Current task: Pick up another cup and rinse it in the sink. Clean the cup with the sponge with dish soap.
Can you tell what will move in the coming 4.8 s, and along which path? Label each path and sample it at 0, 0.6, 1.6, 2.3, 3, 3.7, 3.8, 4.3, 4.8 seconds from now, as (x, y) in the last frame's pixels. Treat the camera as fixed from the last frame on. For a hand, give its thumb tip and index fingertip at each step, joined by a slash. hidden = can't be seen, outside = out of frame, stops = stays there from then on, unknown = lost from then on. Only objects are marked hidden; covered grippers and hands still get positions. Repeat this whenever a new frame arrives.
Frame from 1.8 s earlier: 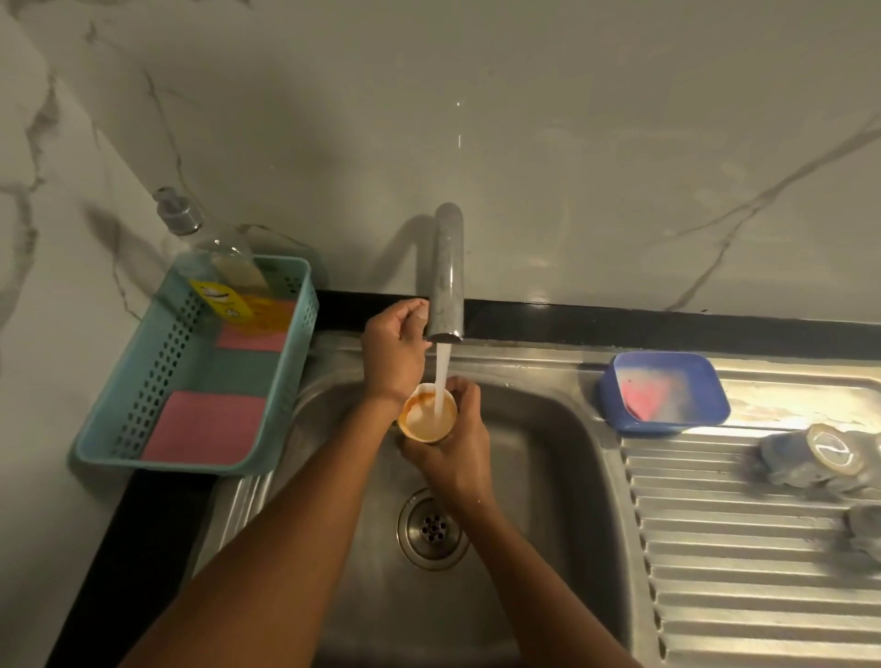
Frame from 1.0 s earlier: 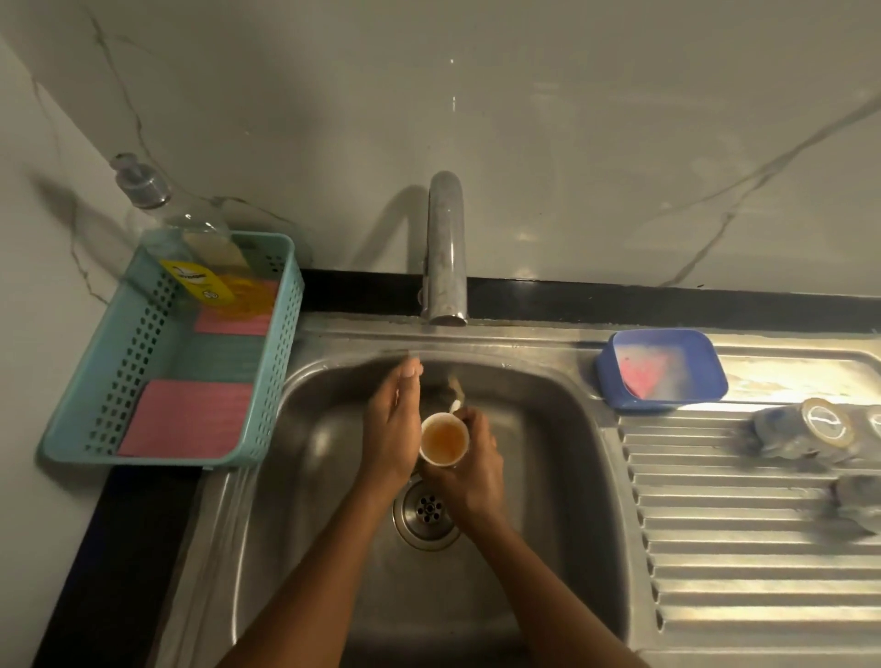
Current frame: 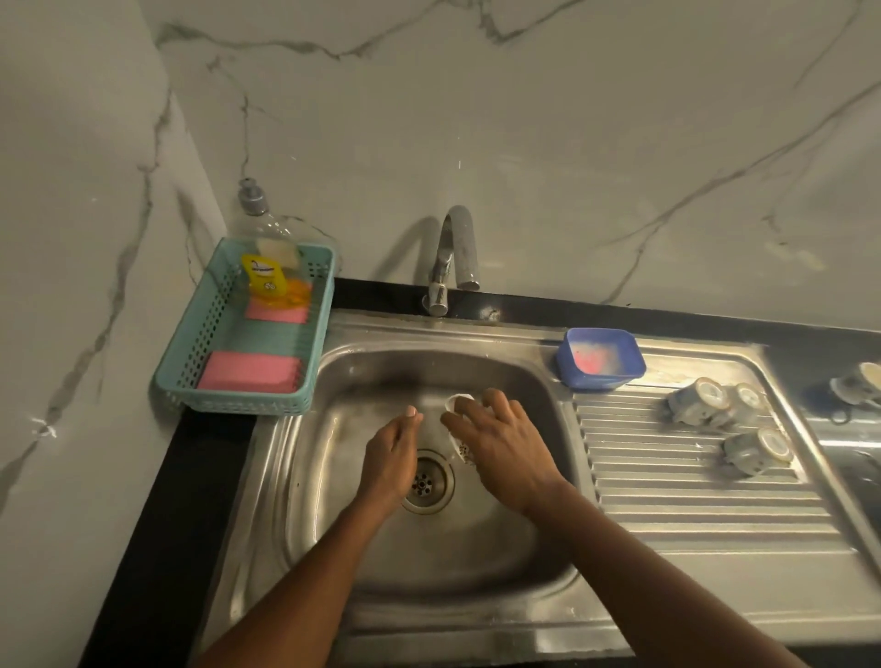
pink sponge: (589, 359) (589, 359) (591, 362) (586, 357) (601, 345) (616, 332) (619, 329) (606, 339) (530, 421)
left hand: (411, 411)/(430, 421) (458, 405)/(480, 419) (462, 394)/(469, 407) (455, 400)/(461, 411) (457, 402)/(462, 412) (451, 401)/(458, 413) stops
right hand: (477, 455)/(445, 416) (466, 433)/(478, 417) (591, 351)/(591, 353) (600, 350)/(590, 344) (591, 370)/(593, 362) (623, 327)/(614, 335) (625, 323)/(617, 328) (606, 338)/(602, 335) (531, 405)/(521, 407)

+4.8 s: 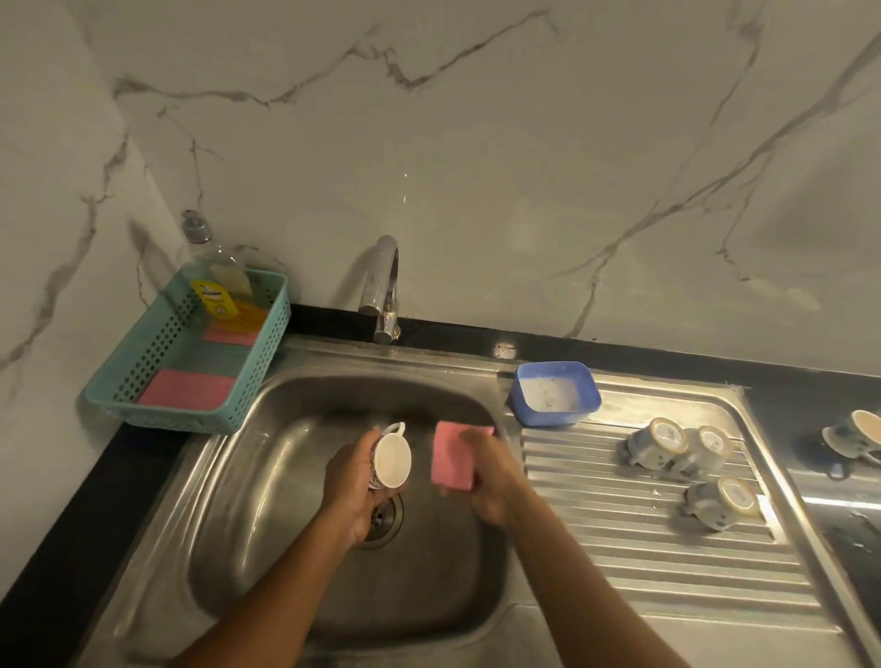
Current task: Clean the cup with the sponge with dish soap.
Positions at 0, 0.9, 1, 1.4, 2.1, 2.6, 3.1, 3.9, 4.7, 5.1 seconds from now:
white patterned cup: (390, 460) (389, 475) (388, 464) (378, 489) (396, 459) (388, 463) (384, 470) (396, 437) (402, 464) (404, 473)
pink sponge: (456, 455) hidden hidden hidden hidden hidden hidden hidden (439, 422) (404, 429)
left hand: (381, 431)/(385, 442) (384, 426)/(400, 454) (378, 417)/(402, 442) (382, 452)/(388, 469) (395, 418)/(411, 434) (391, 424)/(399, 452) (385, 438)/(393, 457) (393, 400)/(415, 418) (385, 415)/(403, 444) (386, 409)/(405, 446)
right hand: (458, 438)/(452, 439) (384, 488)/(376, 484) (382, 467)/(369, 473) (387, 505)/(369, 488) (397, 464)/(380, 464) (398, 472)/(387, 484) (395, 491)/(387, 504) (401, 434)/(377, 433) (430, 431)/(427, 424) (406, 425)/(410, 444)

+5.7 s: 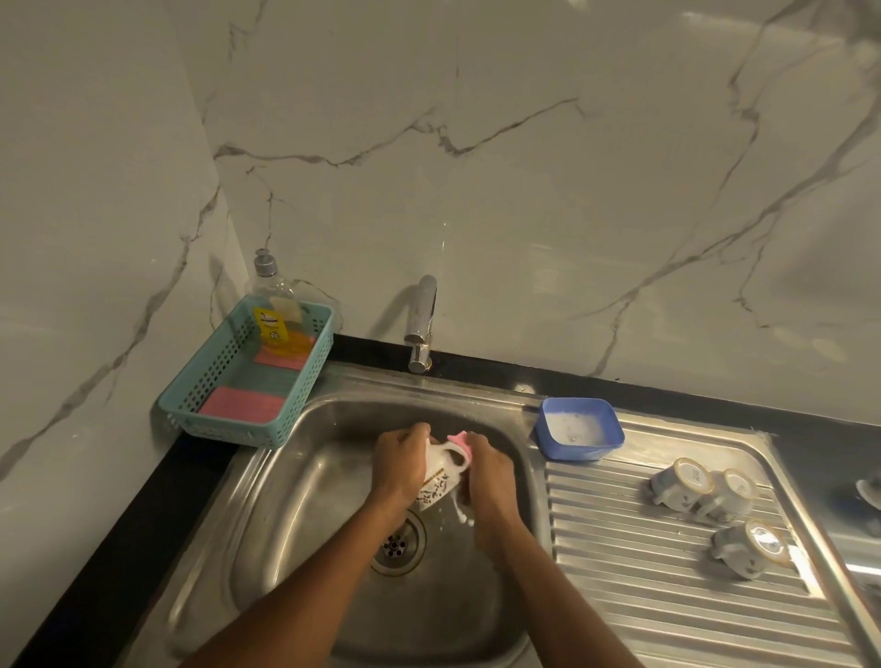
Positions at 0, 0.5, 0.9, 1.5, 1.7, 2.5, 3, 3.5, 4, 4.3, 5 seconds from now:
white patterned cup: (439, 475) (412, 470) (417, 480) (418, 467) (433, 473) (434, 455) (426, 459) (439, 459) (430, 457) (432, 465) (445, 457)
pink sponge: (460, 445) (421, 455) (422, 450) (425, 448) (446, 443) (450, 435) (440, 440) (453, 443) (445, 439) (443, 432) (467, 446)
left hand: (424, 430)/(436, 455) (412, 437)/(433, 454) (405, 449)/(424, 456) (403, 442)/(421, 446) (422, 446)/(435, 443) (423, 427)/(440, 451) (425, 441)/(438, 457) (416, 423)/(443, 451) (423, 438)/(438, 449) (427, 445)/(442, 456) (418, 424)/(445, 449)
right hand: (462, 445)/(439, 458) (423, 455)/(406, 460) (427, 452)/(412, 441) (436, 456)/(420, 441) (445, 455)/(421, 459) (446, 440)/(440, 430) (450, 451)/(430, 459) (460, 445)/(451, 438) (441, 457)/(424, 445) (445, 449)/(421, 449) (467, 457)/(453, 446)

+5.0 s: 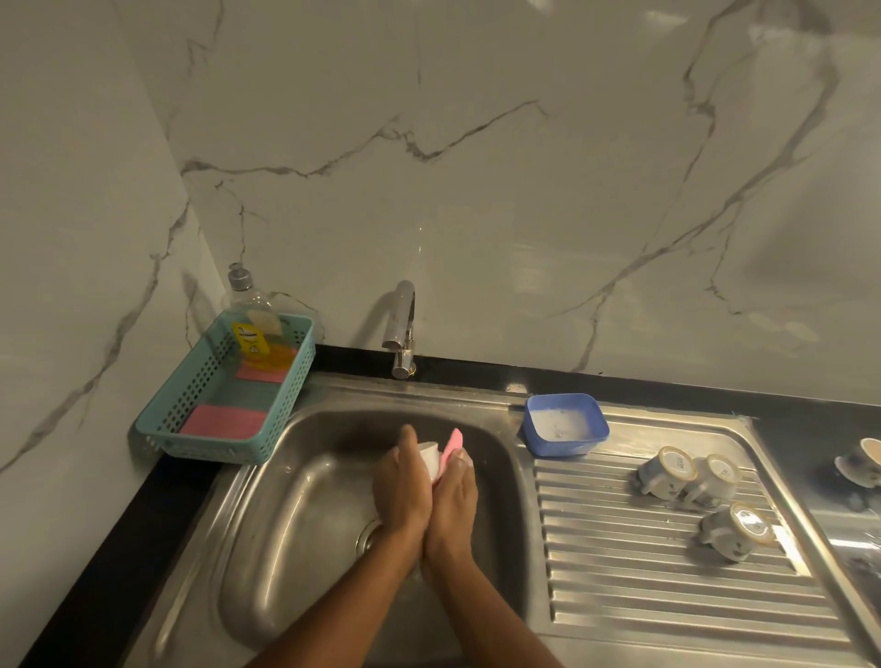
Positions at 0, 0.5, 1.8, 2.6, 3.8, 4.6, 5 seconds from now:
white patterned cup: (429, 461) (409, 462) (423, 467) (428, 474) (419, 465) (407, 481) (434, 457)
pink sponge: (452, 449) (430, 466) (441, 479) (436, 506) (420, 490) (421, 497) (542, 394)
left hand: (400, 430)/(429, 453) (397, 433)/(415, 451) (456, 490)/(445, 470) (457, 478)/(452, 483) (412, 433)/(426, 455) (400, 457)/(415, 465) (424, 442)/(445, 447)
right hand: (451, 459)/(438, 450) (434, 442)/(426, 467) (448, 455)/(444, 458) (448, 457)/(444, 459) (427, 489)/(410, 477) (434, 497)/(417, 481) (558, 404)/(559, 396)

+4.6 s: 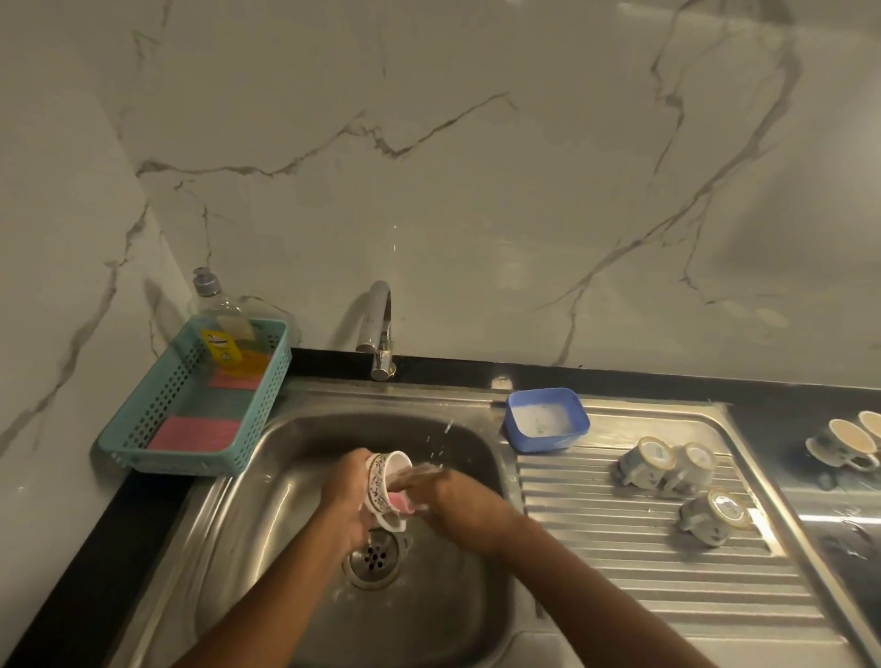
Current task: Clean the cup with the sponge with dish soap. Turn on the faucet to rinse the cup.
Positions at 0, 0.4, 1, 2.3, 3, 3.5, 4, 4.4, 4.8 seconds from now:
white patterned cup: (388, 486) (416, 460) (394, 468) (347, 495) (376, 449) (372, 481) (394, 473) (372, 461) (366, 454)
pink sponge: (402, 503) (523, 391) (521, 407) (530, 414) stops
left hand: (380, 462)/(395, 470) (405, 445)/(426, 449) (386, 452)/(404, 451) (337, 477)/(353, 479) (357, 462)/(377, 471) (366, 467)/(378, 470) (384, 437)/(385, 451) (367, 437)/(376, 451) (359, 448)/(379, 455)
right hand: (415, 501)/(398, 486) (538, 401)/(539, 393) (512, 411)/(506, 401) (365, 455)/(366, 456) (348, 469)/(365, 437) (358, 460)/(367, 477) (394, 445)/(381, 459) (355, 452)/(363, 454) (358, 447)/(353, 445)

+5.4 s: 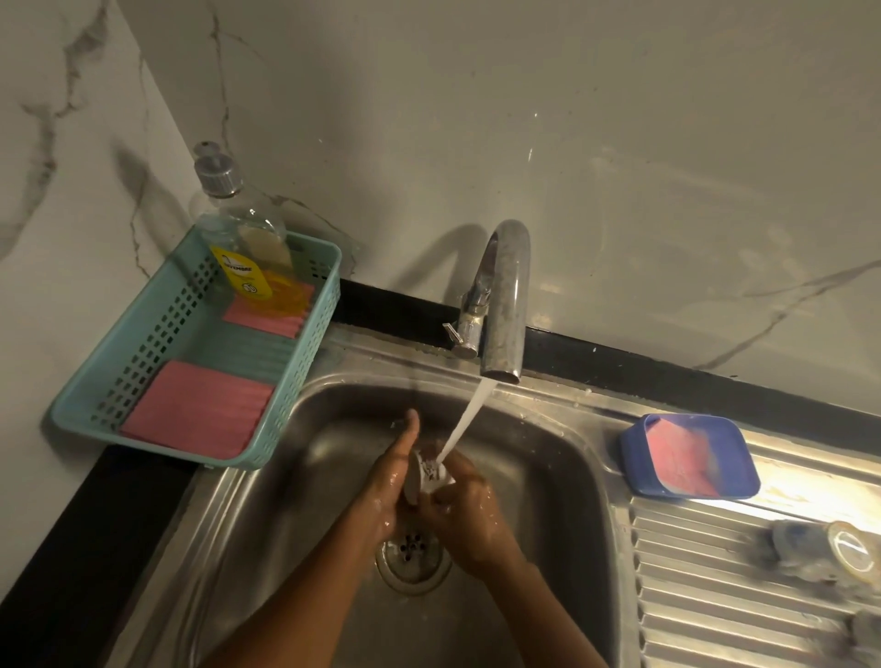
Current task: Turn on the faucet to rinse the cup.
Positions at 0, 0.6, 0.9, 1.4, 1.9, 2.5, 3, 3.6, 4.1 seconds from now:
white patterned cup: (428, 475) (451, 470) (441, 463) (435, 456) (435, 455) (427, 447) (437, 456) (445, 461) (437, 448)
left hand: (427, 424)/(448, 456) (433, 429)/(458, 447) (431, 435)/(447, 447) (396, 443)/(414, 455) (431, 436)/(445, 437) (419, 415)/(441, 430) (427, 427)/(449, 448) (429, 425)/(444, 428) (421, 422)/(447, 433)
right hand: (412, 492)/(414, 460) (452, 457)/(439, 456) (411, 489)/(431, 441) (414, 483)/(429, 441) (441, 440)/(428, 466) (433, 452)/(422, 444) (440, 465)/(423, 469) (447, 445)/(424, 456) (446, 446)/(431, 453)

